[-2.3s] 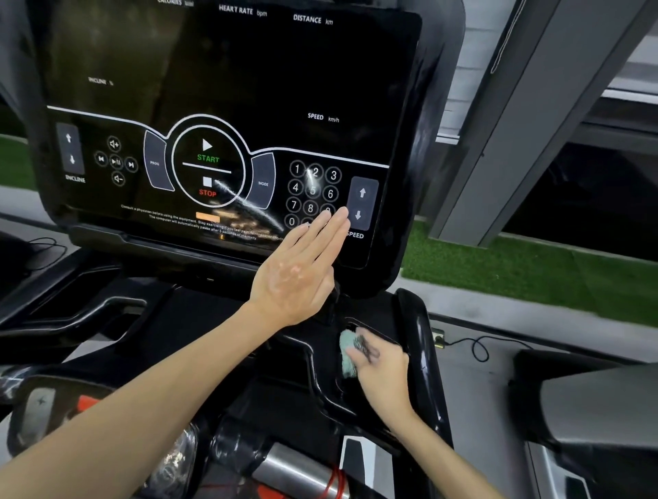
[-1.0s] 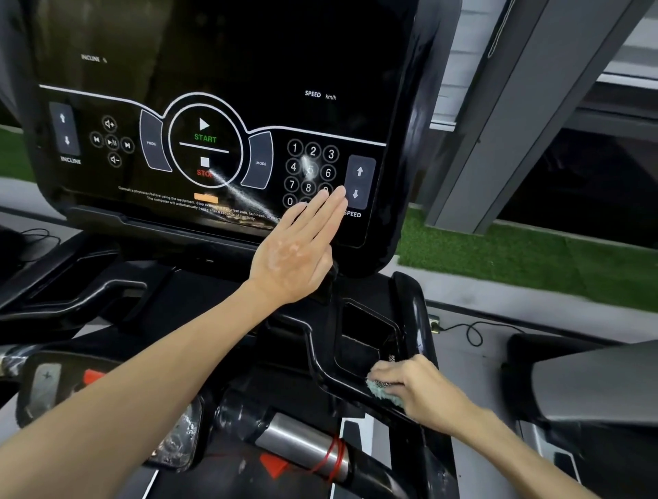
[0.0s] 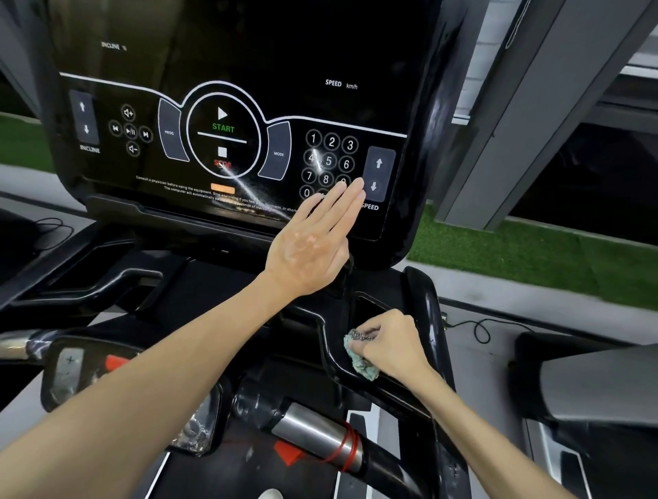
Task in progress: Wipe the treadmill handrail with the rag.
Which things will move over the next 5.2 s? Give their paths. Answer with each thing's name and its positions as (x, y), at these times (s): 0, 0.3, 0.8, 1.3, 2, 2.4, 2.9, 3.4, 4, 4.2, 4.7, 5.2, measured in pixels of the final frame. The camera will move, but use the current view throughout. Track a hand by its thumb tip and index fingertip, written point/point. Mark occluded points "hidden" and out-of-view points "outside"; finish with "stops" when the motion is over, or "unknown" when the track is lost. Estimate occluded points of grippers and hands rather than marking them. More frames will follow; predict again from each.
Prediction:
green rag with checkered trim: (361, 353) (360, 354) (417, 391) (366, 359) (419, 335) (415, 278) (428, 355) (418, 272) (426, 308) (423, 270) (419, 293) (434, 362)
right hand: (349, 342)/(353, 338) (350, 342)/(353, 341) (398, 378)/(394, 371) (359, 358)/(348, 345) (423, 343)/(419, 314) (418, 284)/(419, 269) (434, 359)/(421, 327) (424, 273)/(416, 262) (440, 316)/(414, 295) (427, 274)/(418, 260) (433, 302)/(407, 288) (449, 366)/(418, 348)

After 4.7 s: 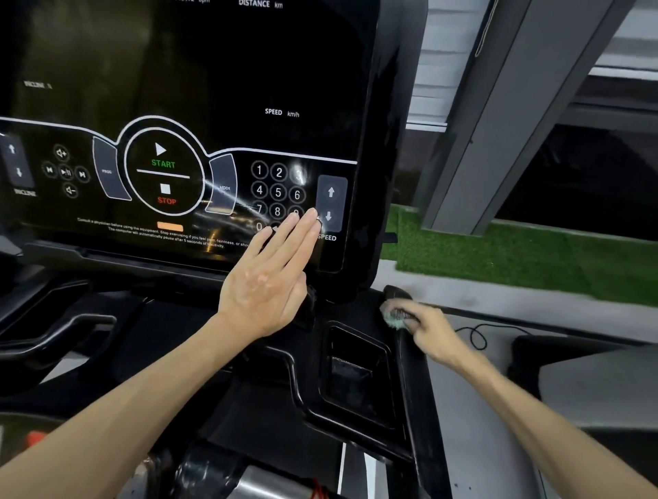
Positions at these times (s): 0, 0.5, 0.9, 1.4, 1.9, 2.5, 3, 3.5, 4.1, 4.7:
green rag with checkered trim: (397, 316) (413, 395) (431, 339) (454, 311) (447, 287) (454, 275) (460, 286) (403, 315) (448, 329) (427, 314)
left hand: (296, 268)/(309, 220) (295, 269)/(310, 221) (409, 327)/(428, 297) (444, 296)/(415, 293) (445, 282)/(439, 249) (420, 269)/(427, 256) (430, 264)/(433, 260) (420, 237)/(432, 241) (410, 373)/(422, 320) (434, 286)/(424, 285)
right hand: (412, 324)/(384, 312) (429, 399)/(394, 382) (434, 324)/(418, 323) (467, 285)/(463, 271) (471, 312)/(485, 248) (498, 288)/(520, 281) (511, 266)/(533, 234) (412, 344)/(405, 324) (490, 290)/(451, 280) (477, 281)/(450, 285)

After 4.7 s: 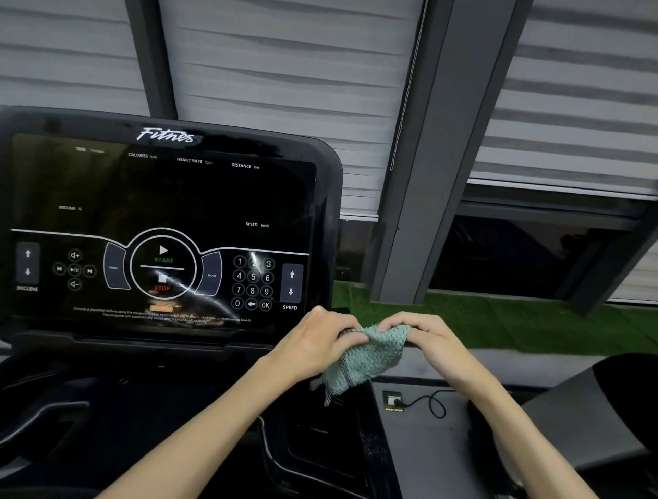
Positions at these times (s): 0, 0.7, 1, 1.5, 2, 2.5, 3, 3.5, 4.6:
green rag with checkered trim: (365, 356) (353, 344) (365, 354) (389, 328) (342, 358) (347, 383) (342, 373) (364, 455) (366, 455)
left hand: (367, 334)/(362, 336) (363, 315)/(351, 304) (355, 367)/(361, 336) (367, 307)/(366, 286) (351, 301)/(353, 274) (350, 298)/(353, 273) (325, 336)/(324, 299) (317, 352)/(313, 312) (306, 362)/(312, 317)
right hand: (393, 328)/(376, 332) (370, 347)/(375, 299) (368, 381)/(365, 343) (390, 328)/(394, 320) (344, 367)/(343, 359) (353, 390)/(349, 371) (344, 383)/(338, 365) (373, 470)/(367, 435) (377, 474)/(368, 437)

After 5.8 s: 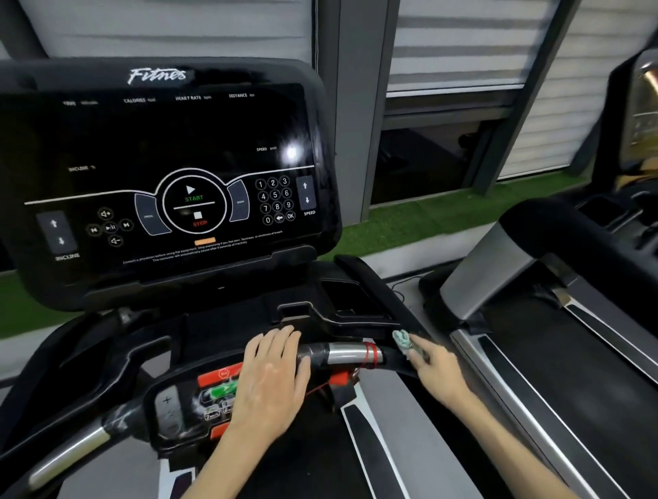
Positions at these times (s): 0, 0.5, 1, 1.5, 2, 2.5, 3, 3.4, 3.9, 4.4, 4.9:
green rag with checkered trim: (405, 343) (395, 366) (375, 353) (385, 351) (387, 348) (368, 353) (349, 354) (343, 352) (314, 349) (324, 353) (340, 350)
left hand: (302, 359)/(291, 340) (301, 379)/(273, 342) (298, 378)/(270, 340) (297, 377)/(270, 339) (299, 377)/(271, 340) (300, 379)/(275, 339) (299, 380)/(275, 340) stops
right hand: (410, 352)/(407, 334) (403, 370)/(395, 340) (380, 357)/(374, 332) (394, 362)/(387, 340) (399, 373)/(390, 350) (367, 366)/(359, 324) (332, 393)/(312, 368) (322, 378)/(306, 354) (319, 338)/(310, 341) (306, 359)/(293, 338) (309, 362)/(292, 340)

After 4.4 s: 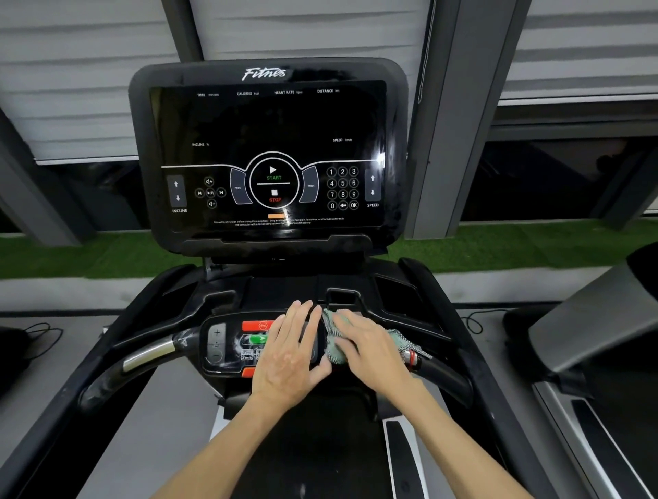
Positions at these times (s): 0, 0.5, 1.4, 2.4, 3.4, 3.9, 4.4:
green rag with checkered trim: (355, 335) (372, 338) (366, 339) (352, 337) (314, 325) (306, 318) (301, 322)
left hand: (324, 354)/(313, 310) (323, 354)/(312, 311) (324, 352)/(312, 311) (325, 351)/(313, 310) (239, 390)/(218, 311) (238, 384)/(217, 308) (239, 381)/(216, 307)
right hand: (336, 335)/(330, 314) (339, 339)/(329, 316) (351, 339)/(337, 317) (366, 352)/(342, 324) (330, 356)/(316, 320) (337, 339)/(316, 326) (325, 334)/(304, 326)

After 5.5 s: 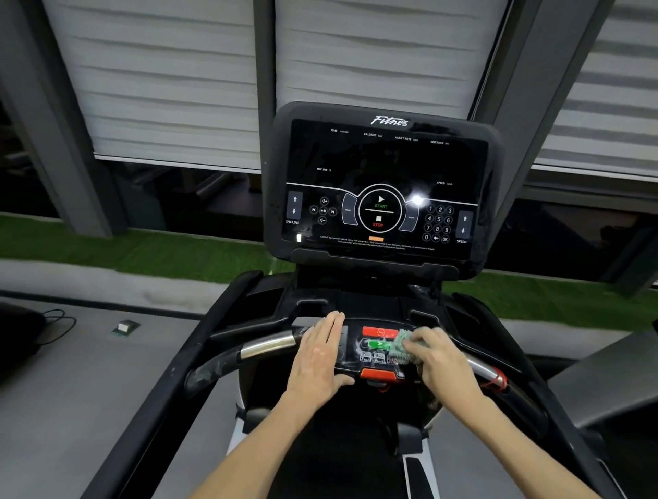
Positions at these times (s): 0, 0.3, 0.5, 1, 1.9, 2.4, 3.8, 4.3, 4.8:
green rag with checkered trim: (400, 348) (395, 367) (392, 355) (387, 371) (369, 360) (363, 348) (346, 334) (333, 338) (335, 363)
left hand: (358, 372)/(337, 307) (357, 373)/(337, 307) (358, 371)/(338, 306) (356, 374)/(339, 309) (342, 374)/(319, 319) (340, 373)/(319, 319) (339, 373)/(318, 320) (330, 385)/(317, 320) (328, 382)/(317, 320)
right hand: (425, 366)/(406, 351) (422, 389)/(400, 369) (419, 371)/(398, 356) (408, 387)/(388, 370) (386, 368)/(370, 355) (385, 363)/(367, 347) (359, 352)/(346, 332) (340, 360)/(331, 337) (335, 386)/(324, 366)

